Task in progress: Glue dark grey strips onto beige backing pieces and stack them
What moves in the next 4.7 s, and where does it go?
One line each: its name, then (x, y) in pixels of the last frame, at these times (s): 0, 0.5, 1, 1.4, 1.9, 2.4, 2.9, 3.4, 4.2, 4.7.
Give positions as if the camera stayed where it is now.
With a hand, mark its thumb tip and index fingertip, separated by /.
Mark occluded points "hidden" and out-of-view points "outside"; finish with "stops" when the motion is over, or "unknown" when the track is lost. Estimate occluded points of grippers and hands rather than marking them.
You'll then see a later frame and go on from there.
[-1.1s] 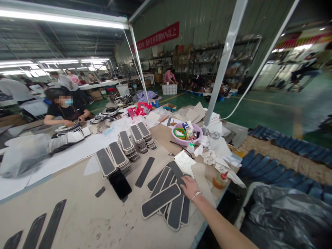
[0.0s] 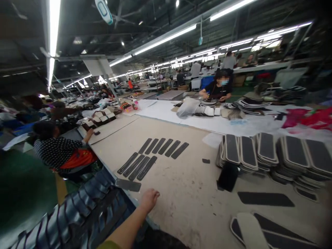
beige backing piece: hidden hidden hidden (195, 218) (194, 212) (205, 205) stops
dark grey strip: (128, 185) (128, 185) (128, 186) (127, 186) (130, 180) (173, 191) (189, 212) (199, 222) stops
left hand: (157, 195)/(158, 194) (132, 190)/(133, 192) (138, 191)/(137, 194) (138, 189)/(137, 192) (132, 182)/(131, 185) (165, 184)/(162, 187) (173, 194)/(171, 196) unknown

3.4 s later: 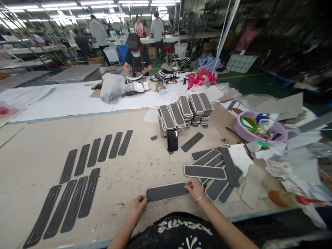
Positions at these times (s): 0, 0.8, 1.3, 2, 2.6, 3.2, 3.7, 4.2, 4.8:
right hand: (186, 186)/(187, 185) (186, 186)/(187, 186) (186, 186)/(187, 185) (186, 187)/(186, 185) (186, 186)/(186, 185) (186, 186)/(186, 185) (184, 184)/(184, 183) (160, 211)/(155, 192) (182, 197)/(180, 183)

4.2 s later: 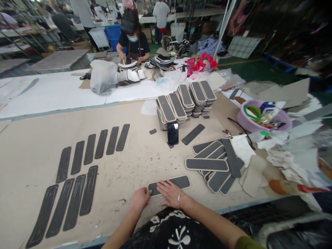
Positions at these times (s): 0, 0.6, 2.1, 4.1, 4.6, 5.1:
beige backing piece: (171, 185) (171, 185) (181, 190) hidden hidden (214, 172)
dark grey strip: (169, 185) (169, 186) (177, 184) hidden hidden (216, 168)
dark grey strip: (89, 190) (89, 190) hidden (85, 195) (84, 194) (79, 191)
left hand: (150, 190)/(147, 196) (150, 194)/(151, 192) (162, 188)/(159, 189) (87, 219)/(90, 219) (89, 220)/(91, 218) (77, 213)/(81, 212)
right hand: (163, 205)/(158, 187) (185, 190)/(182, 176) (195, 177)/(195, 165) unknown

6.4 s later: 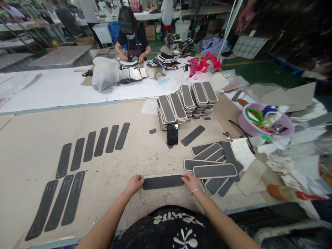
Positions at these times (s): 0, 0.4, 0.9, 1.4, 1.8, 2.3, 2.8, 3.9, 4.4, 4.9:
beige backing piece: (163, 175) (163, 175) (163, 175) (163, 175) (163, 175) (163, 175) (163, 175) (163, 175) (134, 192) (132, 193)
left hand: (142, 180)/(142, 184) (143, 179)/(143, 183) (144, 179)/(143, 183) (144, 179)/(143, 182) (144, 180)/(143, 182) (144, 180)/(142, 180) (144, 180)/(143, 181) (157, 193)/(157, 177) (145, 181)/(148, 176) (145, 179)/(147, 181)
right hand: (183, 178)/(183, 178) (183, 177)/(184, 177) (183, 177)/(184, 177) (183, 178)/(184, 177) (183, 178)/(184, 177) (183, 179)/(182, 177) (155, 202)/(151, 185) (175, 192)/(172, 178) (175, 184)/(171, 177) (177, 183)/(172, 178)

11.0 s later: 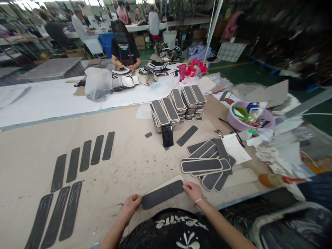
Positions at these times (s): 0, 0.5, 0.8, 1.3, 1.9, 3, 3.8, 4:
dark grey strip: (162, 194) (164, 191) stops
right hand: (184, 186)/(185, 190) (184, 181)/(185, 185) (184, 181)/(185, 186) (184, 181)/(185, 186) (184, 181)/(185, 185) (183, 181)/(185, 184) (156, 217)/(150, 198) (163, 209)/(158, 192)

